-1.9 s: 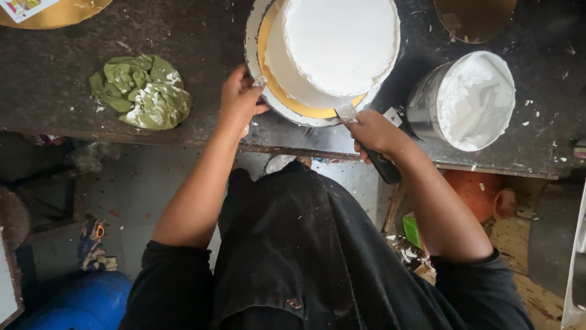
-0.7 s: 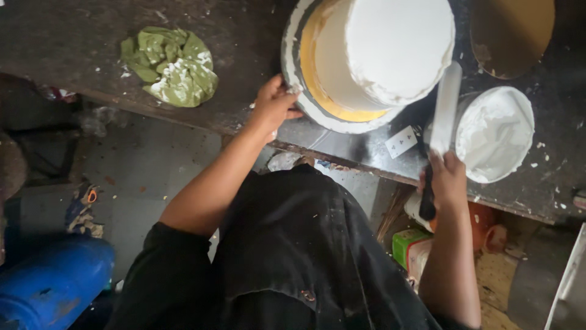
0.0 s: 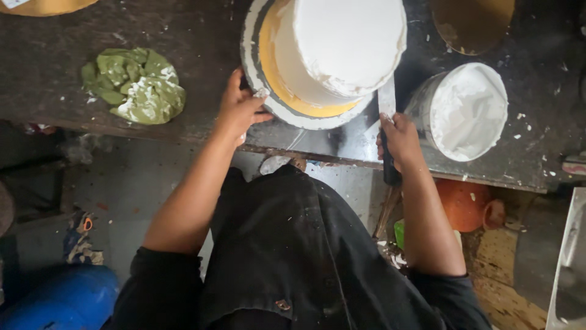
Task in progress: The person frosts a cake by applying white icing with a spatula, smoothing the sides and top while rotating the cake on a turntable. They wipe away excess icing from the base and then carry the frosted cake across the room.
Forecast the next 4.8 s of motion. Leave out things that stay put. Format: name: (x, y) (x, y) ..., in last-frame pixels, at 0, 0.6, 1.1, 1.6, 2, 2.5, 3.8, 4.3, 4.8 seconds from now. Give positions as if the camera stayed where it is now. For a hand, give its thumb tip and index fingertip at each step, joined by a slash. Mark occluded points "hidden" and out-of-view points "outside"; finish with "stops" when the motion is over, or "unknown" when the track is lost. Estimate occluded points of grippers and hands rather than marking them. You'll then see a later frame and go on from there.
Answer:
black-handled icing spatula: (388, 121) (363, 131) (357, 132) (352, 132) (350, 132) (360, 138) (384, 117) (368, 128) (362, 127)
left hand: (264, 96)/(244, 68) (266, 98)/(246, 68) (268, 98)/(248, 70) (261, 85)/(235, 33) (265, 91)/(251, 44) (265, 90)/(251, 45) (267, 93)/(253, 45) stops
right hand: (382, 114)/(382, 128) (349, 118)/(356, 133) (345, 118)/(352, 134) (340, 118)/(346, 134) (337, 117)/(343, 134) (348, 128)/(353, 143) (377, 111)/(377, 123) (354, 110)/(361, 127) (348, 111)/(355, 129)

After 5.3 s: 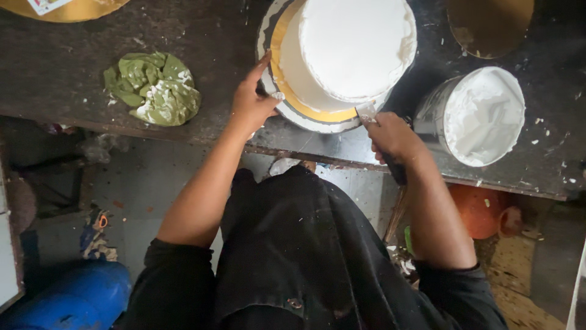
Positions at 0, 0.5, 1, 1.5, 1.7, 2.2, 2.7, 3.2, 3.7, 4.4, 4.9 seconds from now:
white frosted cake on gold board: (348, 53) (344, 51) (353, 42) (354, 47) (352, 45) (351, 43) (349, 44) (344, 46) (331, 46) (347, 41) (346, 48)
round cake turntable: (325, 93) (320, 92) (328, 90) (329, 91) (328, 91) (329, 91) (328, 92) (320, 90) (308, 90) (329, 90) (326, 92)
black-handled icing spatula: (377, 132) (430, 180) (414, 128) (387, 128) (382, 129) (378, 128) (380, 128) (399, 129) (450, 149) (430, 131) (443, 120)
left hand: (280, 99)/(269, 55) (280, 97)/(269, 52) (276, 86)/(265, 44) (281, 98)/(271, 49) (280, 98)/(270, 49) (277, 93)/(270, 45) (276, 91)/(271, 41) (274, 86)/(272, 35) (261, 59)/(248, 18) (268, 81)/(255, 66) (273, 84)/(262, 57)
right hand: (364, 118)/(372, 137) (431, 189)/(434, 202) (407, 139)/(408, 150) (381, 123)/(380, 130) (372, 118)/(377, 131) (369, 115)/(375, 129) (370, 114)/(374, 128) (392, 137)/(404, 153) (437, 175)/(432, 183) (422, 146)/(422, 152) (428, 138)/(429, 131)

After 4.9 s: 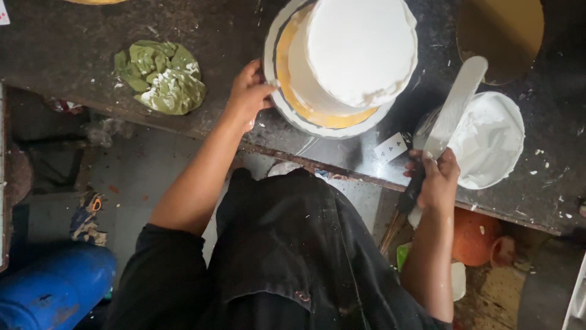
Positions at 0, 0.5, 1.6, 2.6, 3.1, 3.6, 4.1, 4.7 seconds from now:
black-handled icing spatula: (440, 136) (418, 99) (467, 82) (444, 84) (428, 67) (412, 51) stops
four of clubs playing card: (391, 148) (391, 148) (391, 148) (391, 148) (391, 153) (379, 164) (380, 168) (200, 80)
left hand: (278, 83)/(270, 56) (281, 99)/(279, 43) (286, 110)/(263, 65) (280, 115)/(280, 105) (278, 113)/(279, 108) (276, 119)/(274, 116) (223, 123)/(209, 111) (137, 70)/(141, 54)
right hand: (425, 154)/(426, 147) (393, 116)/(407, 102) (441, 107)/(443, 98) (429, 112)/(437, 97) (381, 166)/(398, 149) (374, 174)/(396, 148) (372, 173)/(395, 154) (207, 105)/(202, 94)

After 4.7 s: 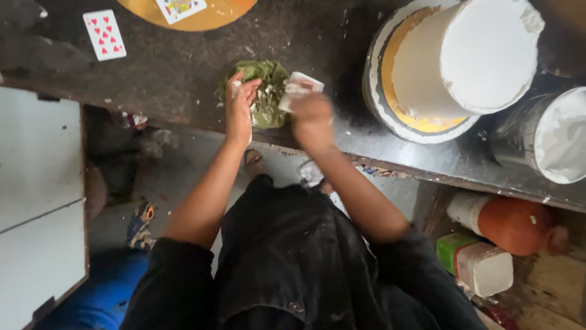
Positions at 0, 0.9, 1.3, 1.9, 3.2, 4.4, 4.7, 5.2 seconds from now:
four of clubs playing card: (301, 93) (512, 169) (540, 143) (528, 106) (486, 123) (482, 121) (479, 124) (477, 124)
green cloth: (260, 93) (307, 93) stops
left hand: (245, 88)/(244, 72) (503, 267)/(508, 254) (545, 267)/(545, 257) outside (384, 133)/(387, 137) (388, 138)/(391, 141) (381, 121)/(384, 124) (387, 132)/(385, 133)
right hand: (305, 116)/(299, 106) (502, 173)/(513, 162) (537, 150)/(544, 140) (518, 119)/(510, 123) (484, 135)/(495, 119) (480, 136)/(494, 119) (477, 138)/(489, 120) (476, 141)/(489, 121)

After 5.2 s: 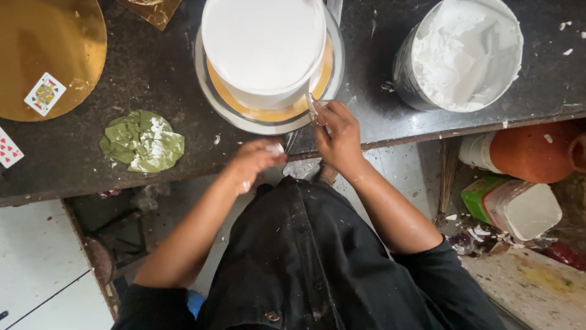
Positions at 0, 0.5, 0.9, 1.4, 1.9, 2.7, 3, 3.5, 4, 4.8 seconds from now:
left hand: (265, 138)/(269, 138) (210, 112)/(215, 121) (240, 121)/(242, 122) (271, 148)/(275, 142) (261, 141)/(263, 143) (234, 123)/(243, 122) (232, 126)/(244, 124) (256, 144)/(262, 149) (249, 137)/(255, 139) (249, 134)/(257, 129)

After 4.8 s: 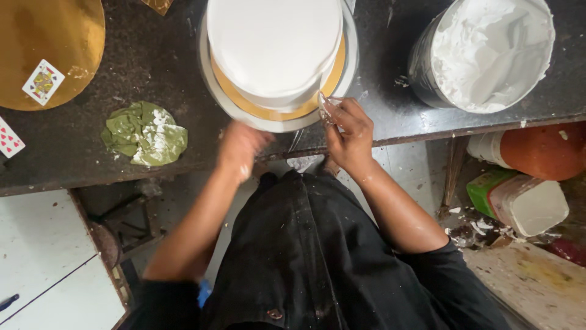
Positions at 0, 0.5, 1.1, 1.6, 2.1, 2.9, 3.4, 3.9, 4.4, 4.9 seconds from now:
black-handled icing spatula: (351, 6) (351, 6) hidden hidden hidden hidden (185, 85) (130, 157) (202, 165) (177, 169)
four of clubs playing card: (324, 105) (323, 103) (333, 132) (403, 112) (374, 128) (362, 114) stops
green cloth: (146, 134) (146, 134) (146, 134) (146, 134) (146, 134) (146, 134) (161, 137) (185, 120) (181, 101) (61, 135)
left hand: (254, 126)/(264, 121) (255, 119)/(267, 117) (221, 105)/(236, 102) (257, 119)/(270, 121) (231, 119)/(237, 114) (195, 138)/(164, 124) (134, 148)/(136, 134) (166, 129)/(141, 139) (123, 98)/(101, 107) (80, 184)/(32, 145)
right hand: (327, 116)/(321, 97) (326, 117)/(320, 97) (348, 142)/(345, 129) (410, 129)/(407, 113) (378, 139)/(376, 136) (348, 77)/(353, 69) (233, 165)/(237, 147) (204, 177)/(200, 163) (260, 189)/(253, 172) (215, 199)/(191, 169)

